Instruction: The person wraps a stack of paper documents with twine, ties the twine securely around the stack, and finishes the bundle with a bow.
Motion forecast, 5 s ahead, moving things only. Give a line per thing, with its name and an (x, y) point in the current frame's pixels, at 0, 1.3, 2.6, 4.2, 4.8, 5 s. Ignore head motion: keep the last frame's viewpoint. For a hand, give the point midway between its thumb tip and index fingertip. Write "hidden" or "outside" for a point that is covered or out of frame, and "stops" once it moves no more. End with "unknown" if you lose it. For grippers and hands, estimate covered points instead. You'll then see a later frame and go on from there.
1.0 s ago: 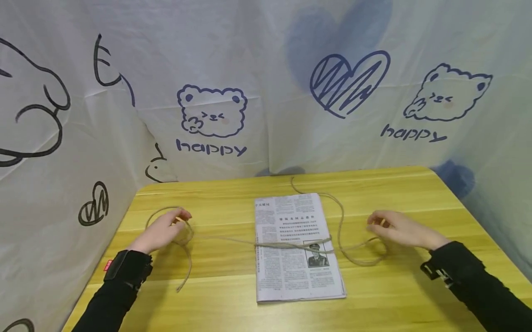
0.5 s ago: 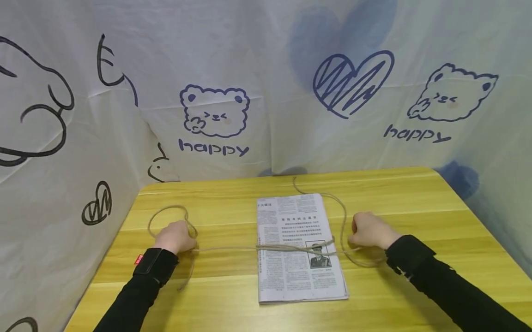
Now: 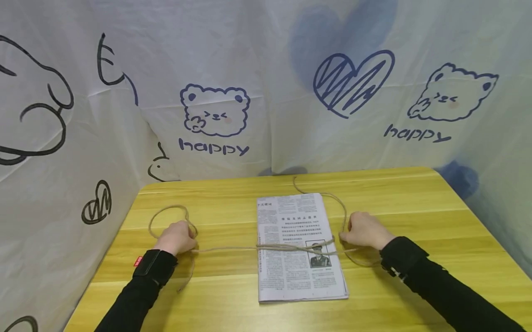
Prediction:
length of brown twine: (297, 247) (299, 247) (299, 247) (305, 251) (312, 241) (311, 241)
left hand: (193, 238) (211, 185) (232, 213) (261, 205) (272, 251) (272, 253)
right hand: (343, 231) (393, 188) (337, 261) (327, 277) (344, 234) (339, 238)

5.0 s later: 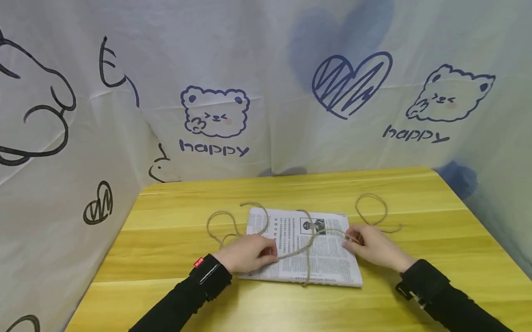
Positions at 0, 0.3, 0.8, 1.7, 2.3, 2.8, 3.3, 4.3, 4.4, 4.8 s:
length of brown twine: (311, 241) (304, 240) (298, 245) (300, 246) (300, 246) (301, 245) (301, 245) (304, 246) (304, 246) (300, 247)
left hand: (272, 253) (259, 239) (239, 240) (208, 232) (244, 236) (213, 179) (188, 184) (246, 249) (244, 245) (232, 244)
right hand: (338, 238) (338, 255) (345, 255) (351, 248) (370, 236) (368, 195) (386, 190) (340, 252) stops

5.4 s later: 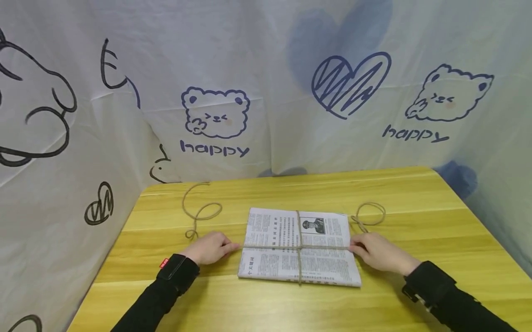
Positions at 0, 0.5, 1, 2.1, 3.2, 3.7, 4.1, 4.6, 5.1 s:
stack of folded newspapers: (300, 246) (300, 246) (300, 246) (300, 242) (298, 241) (301, 229) (294, 222) (297, 243) (298, 251)
length of brown twine: (300, 247) (299, 245) (297, 240) (301, 240) (297, 239) (301, 228) (293, 222) (293, 243) (296, 251)
left hand: (231, 248) (239, 228) (241, 222) (266, 255) (252, 241) (250, 227) (240, 209) (250, 225) (249, 248)
right hand: (344, 247) (340, 241) (342, 244) (331, 261) (341, 257) (339, 243) (341, 219) (338, 216) (336, 225)

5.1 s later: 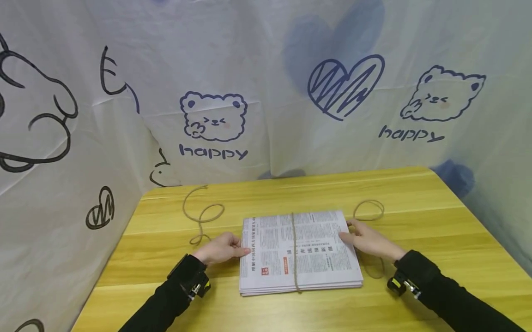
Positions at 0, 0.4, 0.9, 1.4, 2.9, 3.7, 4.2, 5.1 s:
left hand: (248, 249) (247, 248) (232, 246) (200, 226) (211, 195) (220, 194) (280, 195) (278, 223)
right hand: (334, 225) (335, 227) (344, 238) (357, 233) (352, 207) (353, 203) (358, 203) (358, 204)

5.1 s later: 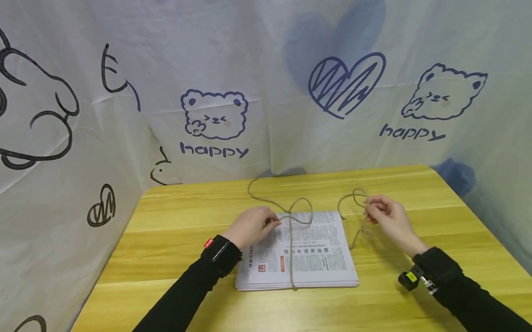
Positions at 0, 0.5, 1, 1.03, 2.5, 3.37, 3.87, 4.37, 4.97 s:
left hand: (278, 221) (294, 212) (236, 211) (236, 211) (287, 262) (212, 219) (193, 236) (257, 236) (235, 236)
right hand: (359, 202) (361, 201) (319, 203) (313, 207) (343, 206) (316, 215) (296, 216) (306, 223) (354, 223)

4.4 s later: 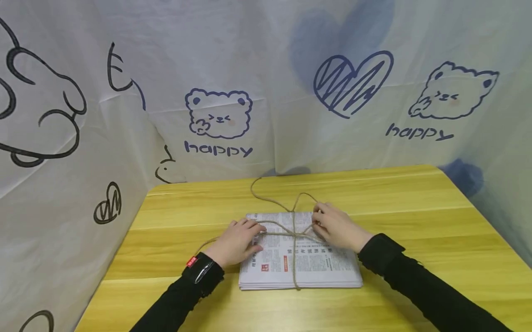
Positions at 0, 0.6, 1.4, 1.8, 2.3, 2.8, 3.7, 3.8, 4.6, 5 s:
left hand: (261, 235) (239, 235) (247, 245) (245, 249) (236, 247) (227, 243) (256, 212) (258, 212) (245, 224) (255, 233)
right hand: (310, 223) (359, 224) (340, 242) (343, 233) (348, 235) (366, 236) (322, 272) (320, 273) (341, 243) (348, 236)

